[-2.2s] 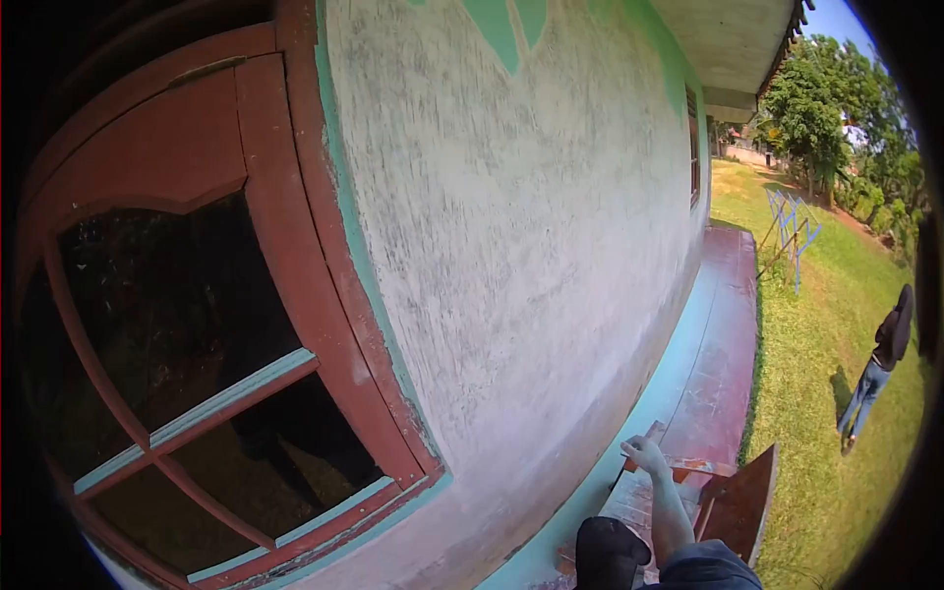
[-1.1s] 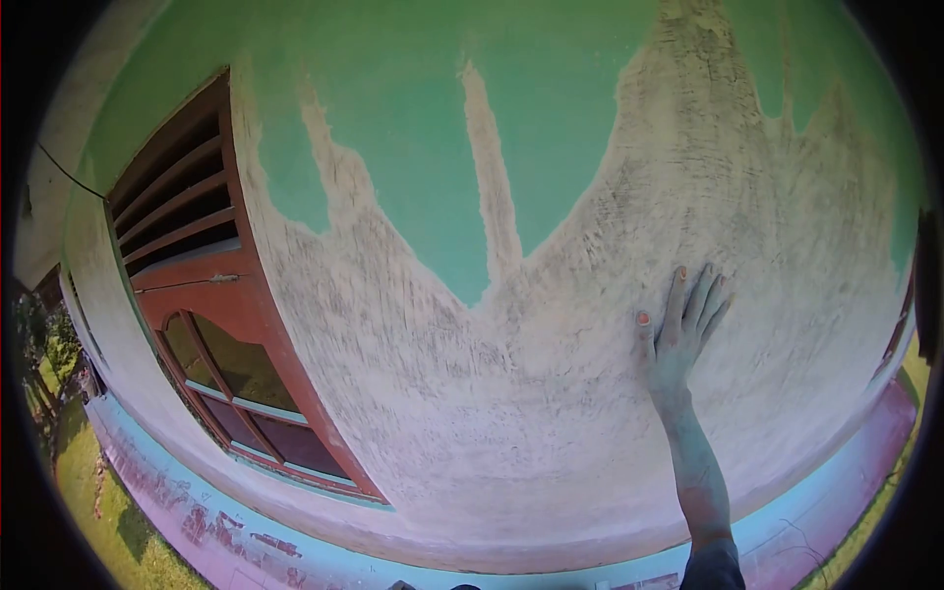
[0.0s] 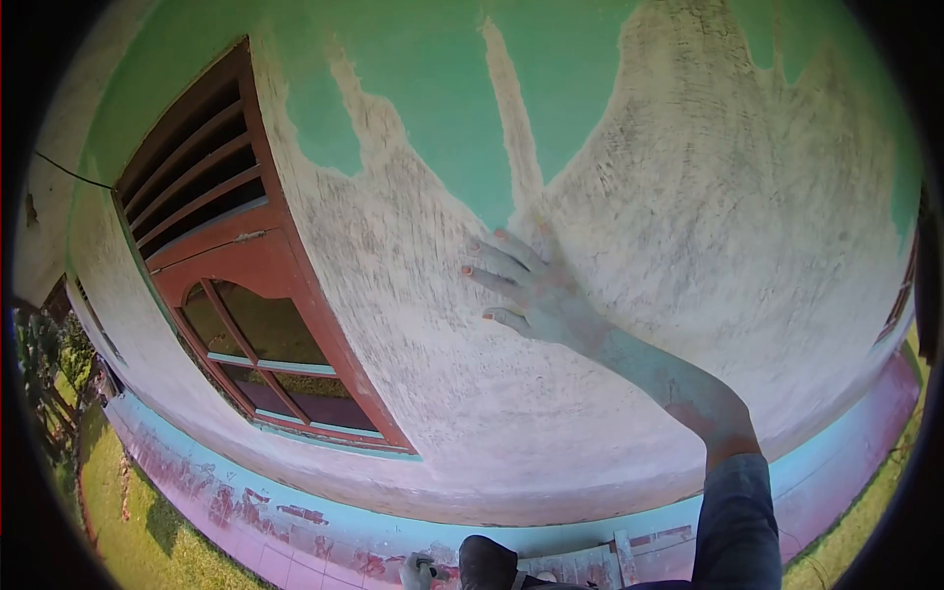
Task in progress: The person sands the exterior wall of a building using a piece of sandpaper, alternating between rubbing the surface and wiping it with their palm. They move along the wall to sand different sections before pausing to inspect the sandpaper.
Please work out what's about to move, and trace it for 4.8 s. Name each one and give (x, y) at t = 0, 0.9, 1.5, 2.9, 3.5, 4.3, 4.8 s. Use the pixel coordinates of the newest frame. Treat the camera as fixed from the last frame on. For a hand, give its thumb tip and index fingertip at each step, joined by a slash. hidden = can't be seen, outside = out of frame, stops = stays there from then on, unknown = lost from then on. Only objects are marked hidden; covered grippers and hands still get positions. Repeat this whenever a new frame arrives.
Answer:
folded piece of sandpaper: (434, 571) (516, 508) (547, 538) (536, 220) (516, 245) (511, 249) (533, 219)
left hand: (424, 562)/(429, 558) (497, 520)/(501, 523) (513, 546)/(511, 548) unknown
right hand: (492, 307)/(474, 260) (532, 495)/(509, 498) (561, 505)/(547, 509) (540, 268)/(505, 229) (541, 272)/(503, 242) (542, 270)/(505, 242) (539, 264)/(508, 224)

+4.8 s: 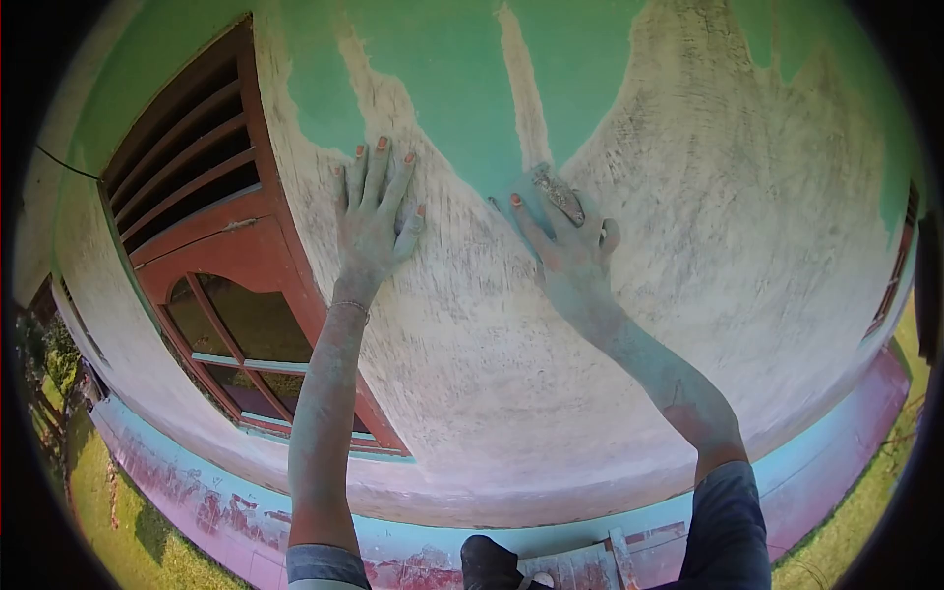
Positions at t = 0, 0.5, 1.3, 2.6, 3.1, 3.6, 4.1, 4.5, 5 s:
folded piece of sandpaper: (541, 205) (562, 181) (520, 216) (498, 236) (546, 184) (523, 208) (505, 212) (507, 210) (517, 193)
right hand: (546, 252)/(517, 210) (555, 233)/(529, 188) (537, 248)/(508, 217) (522, 266)/(483, 239) (539, 238)/(517, 187) (538, 244)/(508, 203) (529, 243)/(503, 200) (522, 247)/(494, 206) (527, 232)/(508, 188)

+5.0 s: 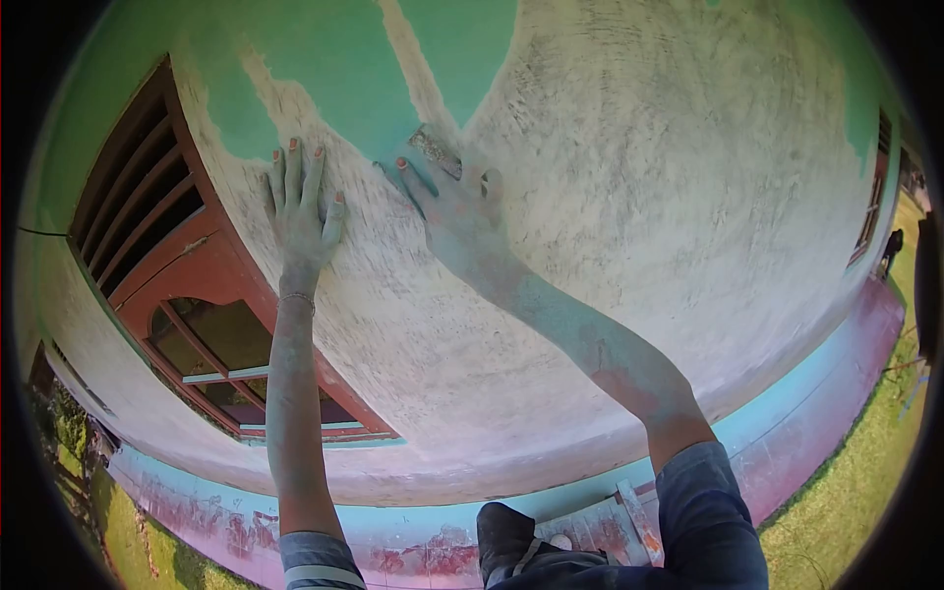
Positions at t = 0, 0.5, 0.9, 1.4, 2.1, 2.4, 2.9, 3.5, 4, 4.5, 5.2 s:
folded piece of sandpaper: (422, 162) (447, 141) (397, 191) (440, 143) (393, 199) (401, 201) (405, 183) (600, 409) hidden hidden (653, 503)
right hand: (439, 198)/(412, 159) (445, 192)/(421, 151) (424, 217)/(399, 182) (442, 191)/(417, 151) (422, 225)/(396, 194) (418, 231)/(395, 203) (418, 213)/(403, 179) (597, 421)/(602, 411) (666, 564)/(670, 565) (665, 573)/(668, 574) (665, 499)/(658, 496)

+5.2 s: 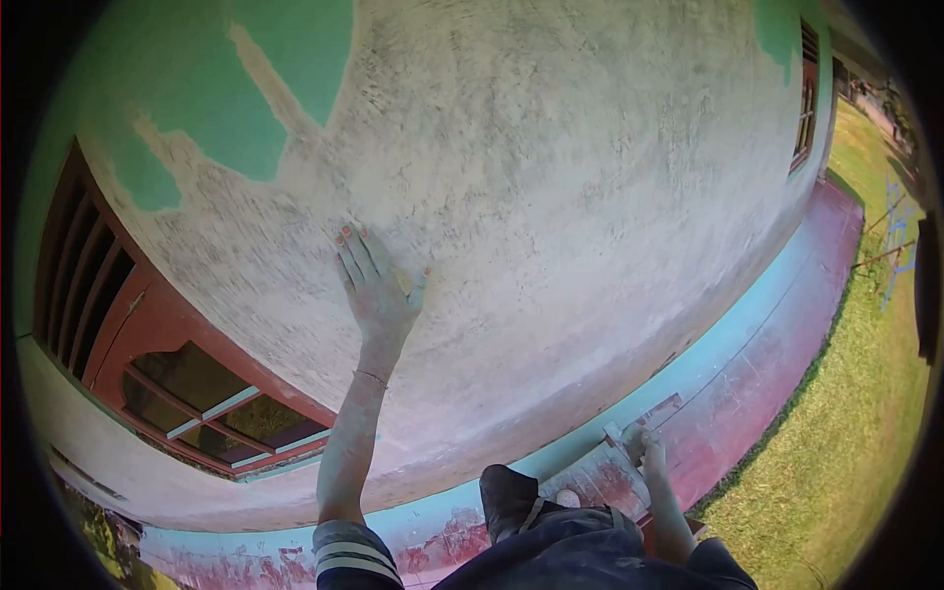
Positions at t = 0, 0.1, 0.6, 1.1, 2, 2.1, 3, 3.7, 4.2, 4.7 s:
folded piece of sandpaper: (634, 441) (622, 429) (603, 419) (578, 445) (552, 400) (560, 394) (567, 425) (537, 453) (409, 462) (129, 346)
left hand: (423, 265)/(361, 230) (486, 361)/(457, 321) (587, 419)/(593, 402) (578, 436)/(586, 422) (533, 391)/(540, 390) (539, 390)/(547, 387) (549, 414)/(556, 413) (509, 448)/(526, 442) (401, 462)/(404, 446) (135, 347)/(130, 323)
right hand: (646, 434)/(638, 433) (638, 420)/(624, 416) (626, 420)/(610, 410) (597, 437)/(591, 433) (606, 431)/(620, 402) (596, 428)/(612, 402) (609, 435)/(591, 432) (539, 439)/(534, 429) (459, 442)/(448, 427) (140, 98)/(144, 50)

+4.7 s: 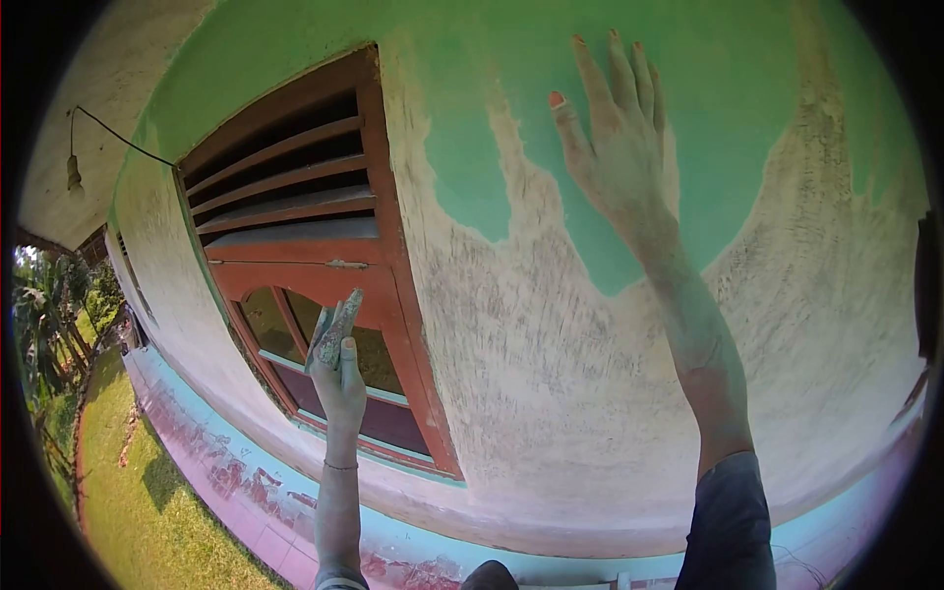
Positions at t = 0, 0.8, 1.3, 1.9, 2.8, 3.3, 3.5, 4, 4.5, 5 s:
folded piece of sandpaper: (338, 327) (426, 281) (418, 275) (397, 194) (437, 287) (447, 295) (451, 298) (462, 305) (432, 242) (466, 295)
left hand: (347, 334)/(353, 304) (481, 300)/(454, 255) (466, 290)/(449, 238) (447, 217)/(431, 158) (470, 310)/(469, 251) unknown
right hand: (548, 109)/(575, 52) (527, 66)/(518, 14) (525, 62)/(526, 16) (535, 69)/(542, 29) (732, 133)/(739, 84) unknown

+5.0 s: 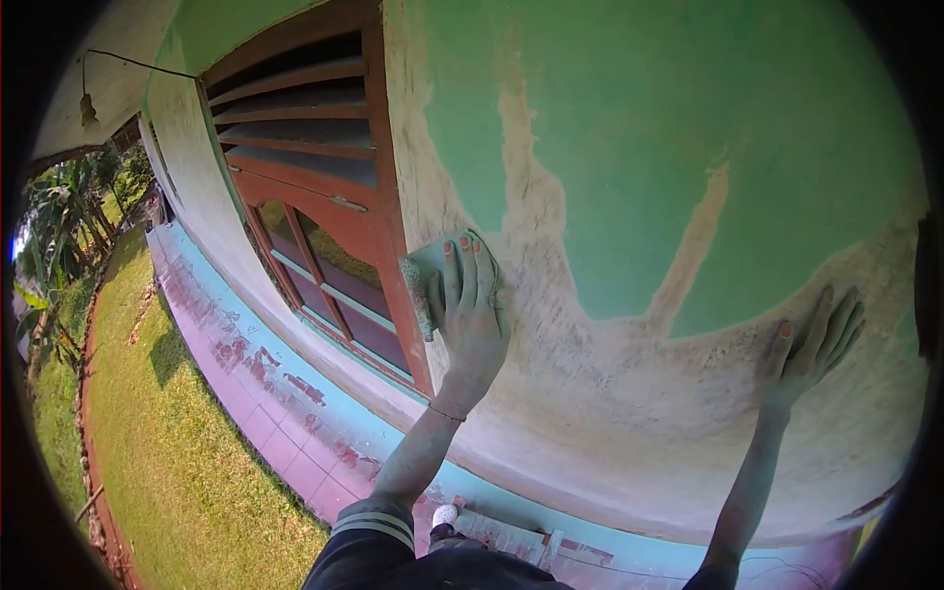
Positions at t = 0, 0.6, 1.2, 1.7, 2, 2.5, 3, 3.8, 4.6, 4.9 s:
folded piece of sandpaper: (447, 277) (439, 247) (477, 298) (481, 290) (488, 301) (480, 268) (464, 211) (459, 188) (462, 213) (476, 277)
left hand: (487, 280)/(471, 233) (496, 251)/(472, 201) (525, 302)/(507, 255) (527, 302)/(512, 249) (529, 319)/(526, 264) (535, 269)/(516, 214) (528, 221)/(499, 162) (524, 196)/(509, 133) (528, 216)/(518, 156) (525, 281)/(519, 229)

